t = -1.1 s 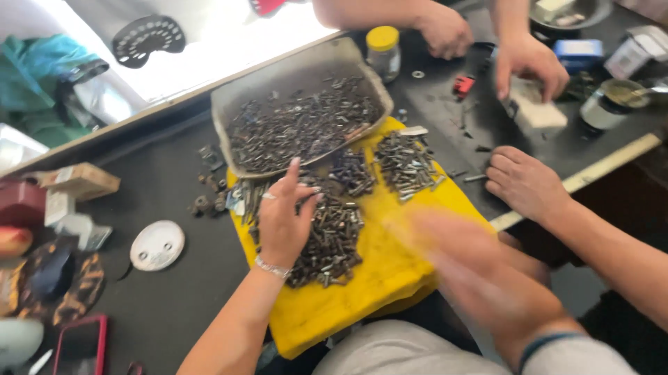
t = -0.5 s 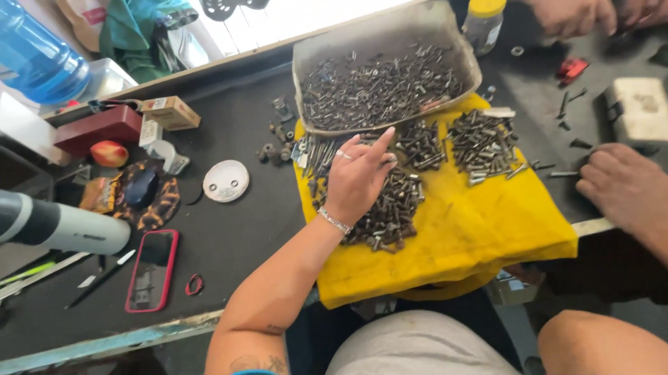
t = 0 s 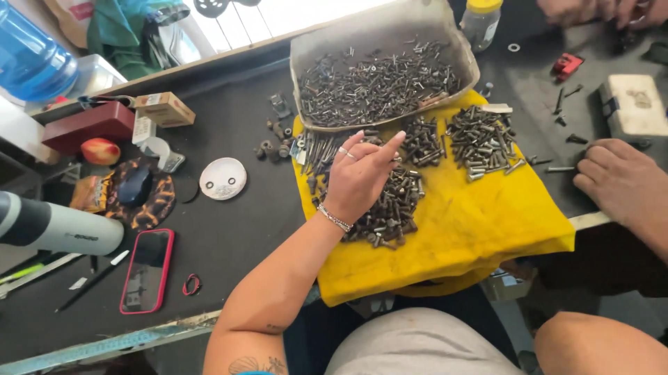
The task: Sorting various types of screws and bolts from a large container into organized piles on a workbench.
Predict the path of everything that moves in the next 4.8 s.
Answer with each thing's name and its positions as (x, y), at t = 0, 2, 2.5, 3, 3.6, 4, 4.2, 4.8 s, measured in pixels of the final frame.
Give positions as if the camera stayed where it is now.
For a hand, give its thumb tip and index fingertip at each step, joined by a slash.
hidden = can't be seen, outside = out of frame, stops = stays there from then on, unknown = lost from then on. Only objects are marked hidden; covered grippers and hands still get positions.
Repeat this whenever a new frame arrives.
left hand: (392, 155)/(399, 133) (389, 157)/(408, 145) (392, 156)/(410, 147) (390, 154)/(410, 146) (384, 152)/(402, 144) (392, 153)/(394, 130) (385, 149)/(384, 120) (359, 128)/(345, 94)
right hand: (583, 173)/(588, 177) (621, 155)/(615, 160) (647, 159)/(650, 148) (611, 168)/(612, 176) (616, 177)/(611, 165) (464, 163)/(468, 140) (391, 162)/(402, 149) (414, 123)/(416, 122)

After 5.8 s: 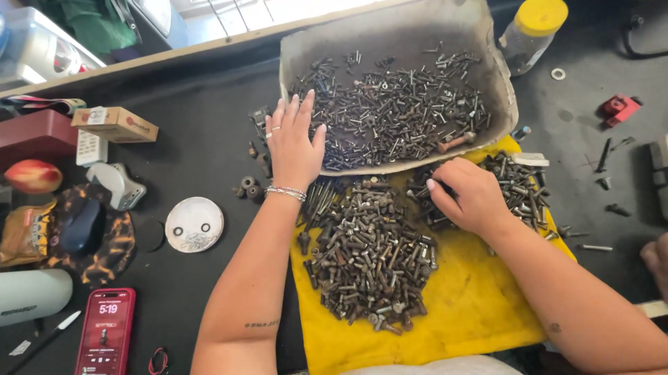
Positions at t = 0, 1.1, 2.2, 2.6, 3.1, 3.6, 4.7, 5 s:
left hand: (324, 127)/(312, 93) (322, 128)/(315, 97) (315, 124)/(304, 88) (310, 117)/(302, 86) (303, 125)/(309, 94) (314, 137)/(314, 98) (281, 111)/(291, 91) (284, 108)/(290, 88)
right hand: (429, 181)/(435, 184) (427, 187)/(438, 191) (422, 195)/(435, 198) (425, 191)/(435, 195) (422, 195)/(433, 198) (420, 197)/(432, 201) (377, 156)/(382, 150) (318, 142)/(330, 141)

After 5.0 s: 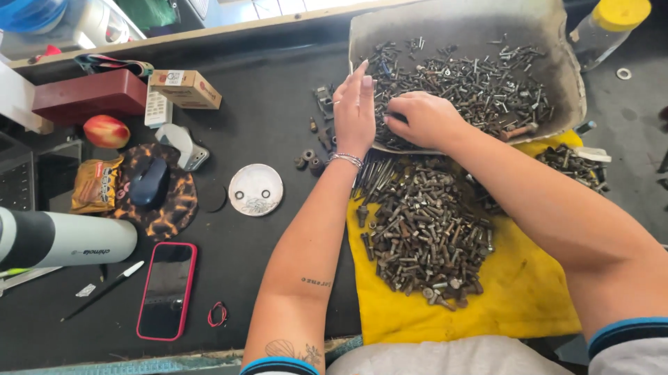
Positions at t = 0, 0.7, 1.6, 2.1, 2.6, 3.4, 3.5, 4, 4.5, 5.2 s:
left hand: (367, 82)/(367, 64) (379, 83)/(369, 64) (380, 84)/(368, 64) stops
right hand: (388, 120)/(398, 121) (462, 112)/(477, 126) (495, 70)/(505, 82) (470, 90)/(470, 89) (473, 85)/(473, 83) (470, 100)/(473, 101) (468, 101)/(474, 102) (477, 101)/(479, 101) (465, 109)/(467, 108) (441, 138)/(453, 144)

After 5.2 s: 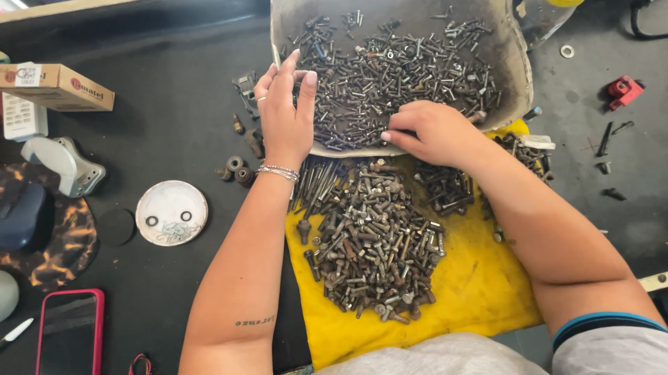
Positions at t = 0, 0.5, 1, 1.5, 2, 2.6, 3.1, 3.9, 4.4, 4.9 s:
small metal screw: hidden hidden hidden hidden hidden hidden hidden (391, 125) (383, 131) (385, 138)
left hand: (310, 78)/(299, 55) (310, 78)/(300, 55) (311, 77)/(301, 55) (311, 78)/(301, 55) (311, 78)/(301, 55) (310, 78)/(300, 56) (309, 79)/(299, 56) (313, 80)/(299, 55) (375, 128)/(369, 119) (381, 150)/(378, 143)
right hand: (385, 134)/(399, 138) (440, 87)/(459, 109) (438, 93)/(460, 114) (422, 109)/(453, 120) (436, 95)/(451, 103) (427, 90)/(447, 102) (415, 116)/(433, 123) (395, 129)/(393, 124) (390, 133)/(388, 127) (393, 133)/(387, 129)

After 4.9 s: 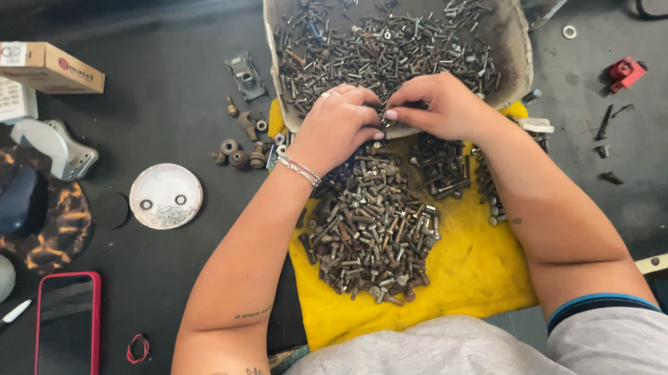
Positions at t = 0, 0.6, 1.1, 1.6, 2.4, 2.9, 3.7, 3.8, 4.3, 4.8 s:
small metal screw: (382, 121) (380, 147) hidden hidden hidden hidden hidden hidden hidden hidden
left hand: (378, 134)/(375, 127) (377, 154)/(370, 146) (337, 88)/(334, 64) (332, 83)/(331, 60) (332, 79)/(334, 59) (334, 83)/(334, 62) stops
right hand: (390, 116)/(384, 111) (400, 106)/(400, 104) (401, 96)/(399, 88) (425, 69)/(425, 63) unknown

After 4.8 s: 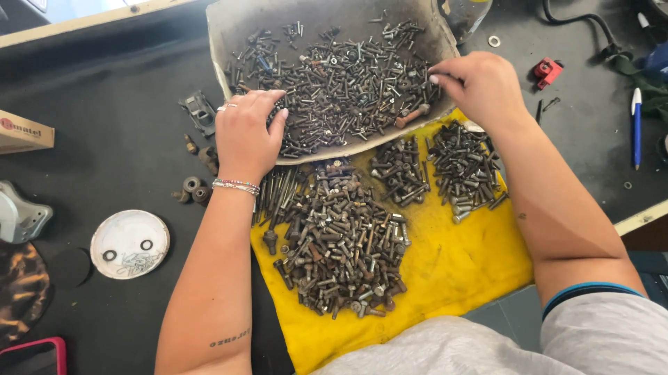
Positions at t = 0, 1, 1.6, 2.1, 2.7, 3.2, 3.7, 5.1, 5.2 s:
short steel bolt: hidden hidden (411, 97) (378, 219) hidden hidden hidden hidden hidden
right hand: (436, 75)/(434, 70) (418, 96)/(416, 92) (416, 95)/(421, 94) (386, 219)/(385, 209) (436, 78)/(438, 72) (463, 88)/(438, 91) (414, 109)/(416, 108) (459, 63)/(464, 55) (462, 63)/(460, 60)

